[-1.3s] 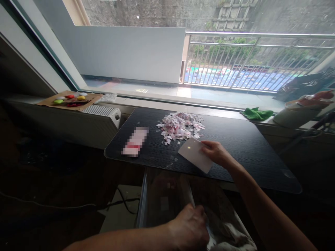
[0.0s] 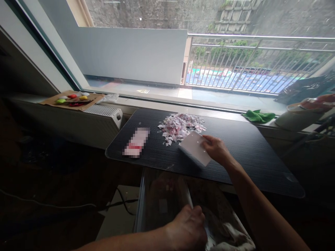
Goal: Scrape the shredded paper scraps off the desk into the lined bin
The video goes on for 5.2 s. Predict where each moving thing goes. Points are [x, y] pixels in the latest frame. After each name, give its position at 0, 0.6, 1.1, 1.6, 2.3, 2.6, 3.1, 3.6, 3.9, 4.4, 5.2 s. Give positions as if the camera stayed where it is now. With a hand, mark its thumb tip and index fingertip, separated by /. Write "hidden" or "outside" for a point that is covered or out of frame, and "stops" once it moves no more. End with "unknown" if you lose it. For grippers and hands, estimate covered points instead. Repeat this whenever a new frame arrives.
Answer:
white plastic scraper: [195, 149] [213, 159] [217, 169] [218, 168] [182, 141] [188, 145] [191, 152] [192, 155] [192, 154] [199, 154] [204, 154]
clear plastic bin with bag liner: [186, 211] [183, 212] [181, 215] [182, 214] [185, 208] stops
left hand: [202, 237]/[196, 234] [196, 230]/[191, 233] [196, 230]/[191, 231] [196, 231]/[192, 230] [199, 232]/[195, 228] [201, 233]/[193, 233] [199, 231]/[193, 233] [200, 232]/[193, 234] [200, 233]/[193, 235] [201, 234]/[195, 233] [198, 231]/[193, 233]
right hand: [203, 143]/[199, 137] [220, 154]/[211, 150] [221, 163]/[212, 160] [218, 160]/[210, 157] [189, 137]/[184, 131] [193, 139]/[188, 133] [196, 145]/[190, 139] [199, 147]/[192, 142] [199, 147]/[192, 141] [206, 147]/[199, 143] [205, 147]/[198, 144]

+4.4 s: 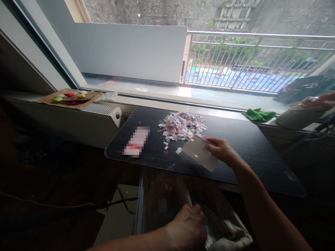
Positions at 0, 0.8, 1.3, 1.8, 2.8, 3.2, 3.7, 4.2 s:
white plastic scraper: [200, 153] [205, 153] [187, 148] [181, 156] [199, 149] [198, 151] [196, 158] [207, 159]
right hand: [208, 146]/[200, 142] [207, 146]/[199, 143] [194, 142]/[188, 136] [187, 149]/[180, 147] [207, 147]/[198, 144] [203, 148]/[196, 149] [209, 157]/[199, 159] [217, 157]/[207, 154]

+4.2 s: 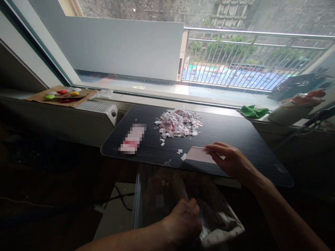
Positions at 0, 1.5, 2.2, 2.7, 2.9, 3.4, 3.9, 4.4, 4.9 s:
white plastic scraper: [203, 155] [210, 154] stops
left hand: [196, 225]/[190, 225] [196, 227]/[195, 222] stops
right hand: [212, 152]/[202, 150] [183, 158]/[181, 155] [186, 156]/[184, 155] [186, 156]/[184, 157] [189, 159]/[185, 158] [181, 164]/[172, 160] [184, 165]/[173, 158] [189, 164]/[179, 157] [191, 155]/[187, 146]

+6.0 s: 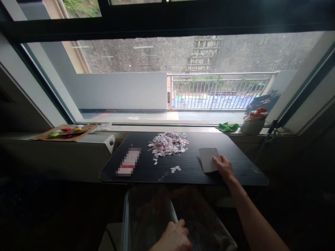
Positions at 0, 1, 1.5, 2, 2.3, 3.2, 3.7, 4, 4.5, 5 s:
white plastic scraper: [210, 160] [212, 155] [213, 154] [213, 154] [204, 162] [190, 165] [190, 166] [190, 172] [187, 167] [187, 169]
clear plastic bin with bag liner: [173, 218] [167, 214] [168, 209] [169, 205] [169, 202] [171, 212] stops
left hand: [187, 250]/[182, 250] [187, 241]/[182, 249] unknown
right hand: [212, 157]/[212, 157] [214, 156]/[215, 154] [214, 157]/[217, 150] [214, 156]/[216, 153] [205, 158]/[203, 153] [192, 161]/[192, 152] [192, 163]/[192, 153] [191, 166]/[191, 156] [187, 162]/[188, 154] [188, 163]/[188, 155]

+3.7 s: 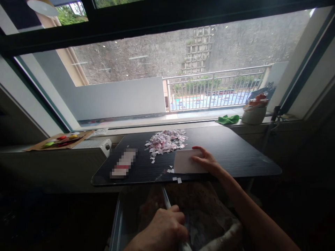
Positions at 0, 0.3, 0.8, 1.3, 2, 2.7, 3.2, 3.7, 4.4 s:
white plastic scraper: [189, 161] [189, 167] [187, 163] [186, 164] [185, 162] [181, 165] [180, 160] [168, 155] [166, 154]
clear plastic bin with bag liner: [172, 216] [170, 216] [171, 217] [172, 217] [172, 217] [180, 213] [180, 209] [181, 209] [174, 211]
left hand: [184, 250]/[174, 247] [181, 248]/[174, 246] [182, 249]/[174, 247] [182, 250]/[173, 246] [186, 247]/[178, 245] outside/[199, 250] [196, 242]/[198, 243] [205, 237]/[199, 232] [189, 240]/[185, 240]
right hand: [191, 158]/[192, 149] [191, 161]/[190, 152] [187, 158]/[187, 150] [187, 159]/[187, 151] [187, 157]/[187, 150] [182, 160]/[182, 153] [183, 156]/[183, 147] [171, 152]/[170, 144] [170, 153]/[170, 144]

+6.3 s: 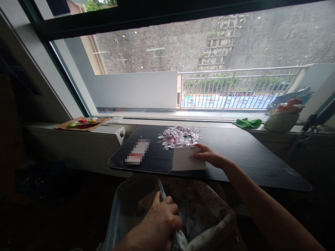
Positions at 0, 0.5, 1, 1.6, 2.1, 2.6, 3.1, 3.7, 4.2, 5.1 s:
white plastic scraper: [188, 158] [202, 150] [207, 139] [206, 143] [205, 151] [206, 156] [204, 154] [217, 162] [216, 167] [202, 155]
clear plastic bin with bag liner: [169, 213] [188, 215] [192, 215] [189, 210] [189, 212] [190, 214] stops
left hand: [175, 237]/[174, 241] [198, 245]/[196, 245] [208, 250]/[203, 249] [210, 246]/[205, 242] [210, 248]/[204, 244] [209, 249]/[203, 245] [207, 249]/[201, 245] [205, 248]/[201, 247] stops
right hand: [193, 158]/[191, 150] [207, 150]/[207, 143] [210, 139]/[214, 132] [209, 143]/[212, 136] [210, 150]/[211, 142] [211, 155]/[210, 147] [210, 154]/[210, 145] [222, 161]/[220, 151] [222, 165]/[219, 157] [209, 155]/[210, 146]

